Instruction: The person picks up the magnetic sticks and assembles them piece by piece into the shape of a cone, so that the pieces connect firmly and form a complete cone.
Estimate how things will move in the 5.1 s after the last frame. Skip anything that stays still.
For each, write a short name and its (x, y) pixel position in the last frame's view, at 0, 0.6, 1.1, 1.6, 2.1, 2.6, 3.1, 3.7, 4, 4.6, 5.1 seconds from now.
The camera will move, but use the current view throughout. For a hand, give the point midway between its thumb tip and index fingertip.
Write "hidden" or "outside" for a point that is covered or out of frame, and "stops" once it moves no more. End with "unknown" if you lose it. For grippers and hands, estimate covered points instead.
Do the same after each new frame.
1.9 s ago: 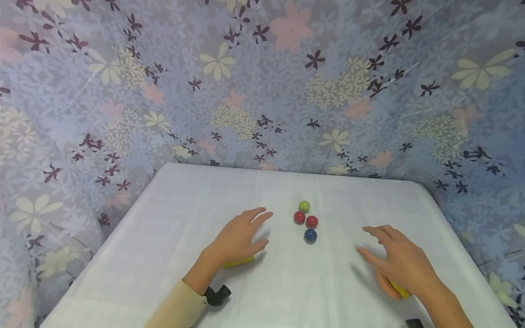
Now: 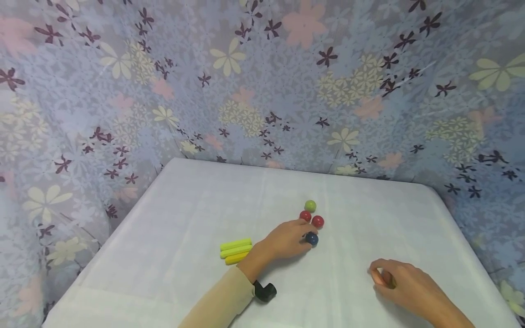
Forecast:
peach curved magnetic stick: (379, 278) (376, 283) (365, 278) (352, 274) (341, 269) (333, 264) (327, 260) (324, 257) (322, 256) (318, 259) (314, 262)
right hand: (376, 280) (380, 282) (367, 277) (354, 274) (344, 267) (336, 264) (332, 261) (330, 260) (329, 263) (325, 266) (330, 266)

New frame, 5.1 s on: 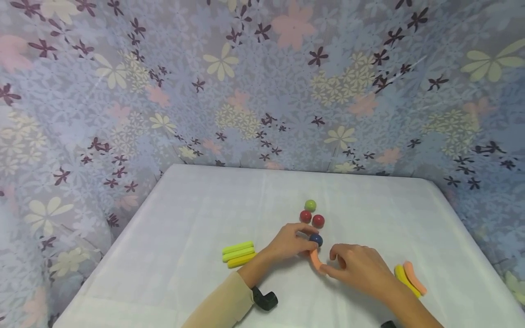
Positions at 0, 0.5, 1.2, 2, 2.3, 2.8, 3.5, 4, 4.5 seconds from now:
yellow curved magnetic stick: (405, 282) hidden hidden (398, 272) (394, 273) (387, 268) (371, 261) (363, 258) (358, 252)
right hand: (332, 264) (355, 260) (389, 263) (395, 274) (390, 274) (387, 269) (365, 251) (358, 247) (352, 240)

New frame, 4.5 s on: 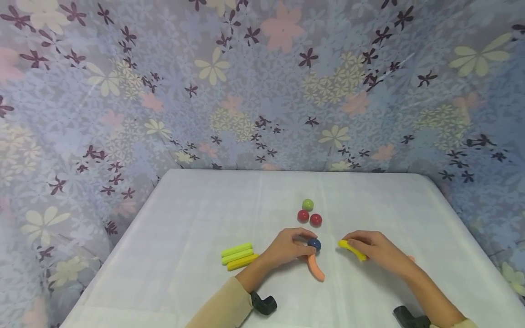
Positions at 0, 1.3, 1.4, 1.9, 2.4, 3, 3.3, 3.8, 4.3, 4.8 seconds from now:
blue magnetic ball: (314, 245) (314, 245) (315, 245) (315, 245) (310, 243) (309, 242) (306, 244) (301, 243) (297, 240) (295, 240)
yellow curved magnetic stick: (354, 250) (339, 246) (337, 245) (334, 244) (326, 239) (326, 237) (322, 238) (316, 240) (314, 237) (311, 235)
left hand: (322, 244) (323, 245) (323, 245) (322, 245) (319, 241) (320, 241) (321, 242) (319, 242) (316, 239) (312, 237)
right hand: (350, 238) (337, 235) (336, 235) (333, 234) (332, 234) (332, 235) (330, 236) (325, 239) (329, 227) (324, 218)

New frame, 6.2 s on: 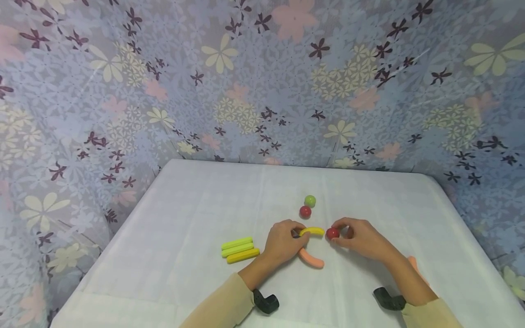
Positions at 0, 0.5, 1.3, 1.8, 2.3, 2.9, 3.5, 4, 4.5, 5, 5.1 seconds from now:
blue magnetic ball: (295, 233) (295, 233) (295, 235) (296, 236) (297, 246) (294, 243) (292, 244) stops
red magnetic ball: (332, 234) (330, 235) (329, 236) (328, 237) (328, 236) (324, 236) stops
left hand: (313, 231) (313, 231) (313, 231) (313, 231) (311, 248) (310, 256) (309, 256) (308, 256) (307, 255) stops
right hand: (336, 233) (335, 235) (334, 237) (334, 237) (333, 236) (329, 235) (327, 234) (322, 214) (312, 212) stops

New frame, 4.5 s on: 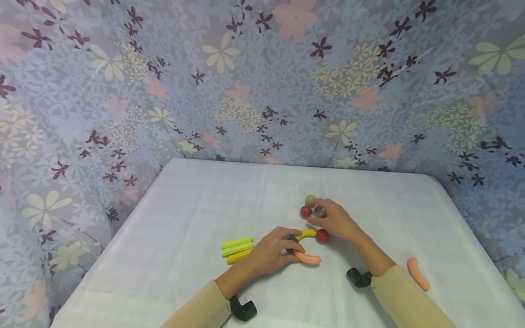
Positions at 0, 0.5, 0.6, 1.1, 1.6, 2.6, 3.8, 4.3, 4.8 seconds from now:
yellow curved magnetic stick: (307, 233) (306, 233) (306, 233) (306, 234) (304, 231) (302, 229) (301, 227) (300, 227) (297, 229)
red magnetic ball: (322, 236) (322, 237) (321, 237) (321, 237) (319, 234) (317, 231) (317, 230) (315, 230) (311, 231)
red magnetic ball: (306, 211) (306, 211) (306, 213) (315, 214) (323, 219) (325, 243) (320, 252) (318, 254) (316, 257)
left hand: (308, 255) (307, 256) (304, 255) (305, 255) (304, 252) (303, 250) (300, 249) (302, 247) (301, 242)
right hand: (313, 212) (312, 212) (311, 212) (321, 214) (329, 219) (331, 243) (327, 253) (325, 255) (327, 257)

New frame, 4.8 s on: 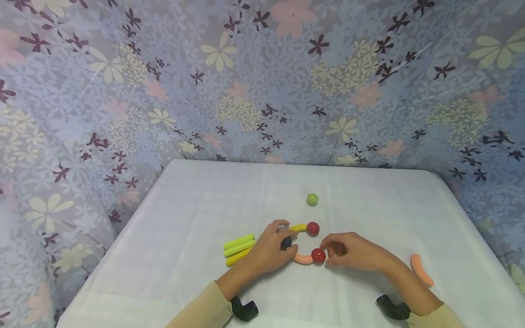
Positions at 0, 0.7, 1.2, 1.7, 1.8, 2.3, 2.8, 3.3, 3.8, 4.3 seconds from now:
peach curved magnetic stick: (420, 271) (420, 271) (420, 271) (421, 272) (419, 270) (414, 269) (403, 264) (382, 251) (365, 244) (350, 241)
right hand: (330, 255) (375, 244) (404, 249) (409, 255) (407, 253) (405, 254) (398, 247) (381, 236) (363, 232) (350, 229)

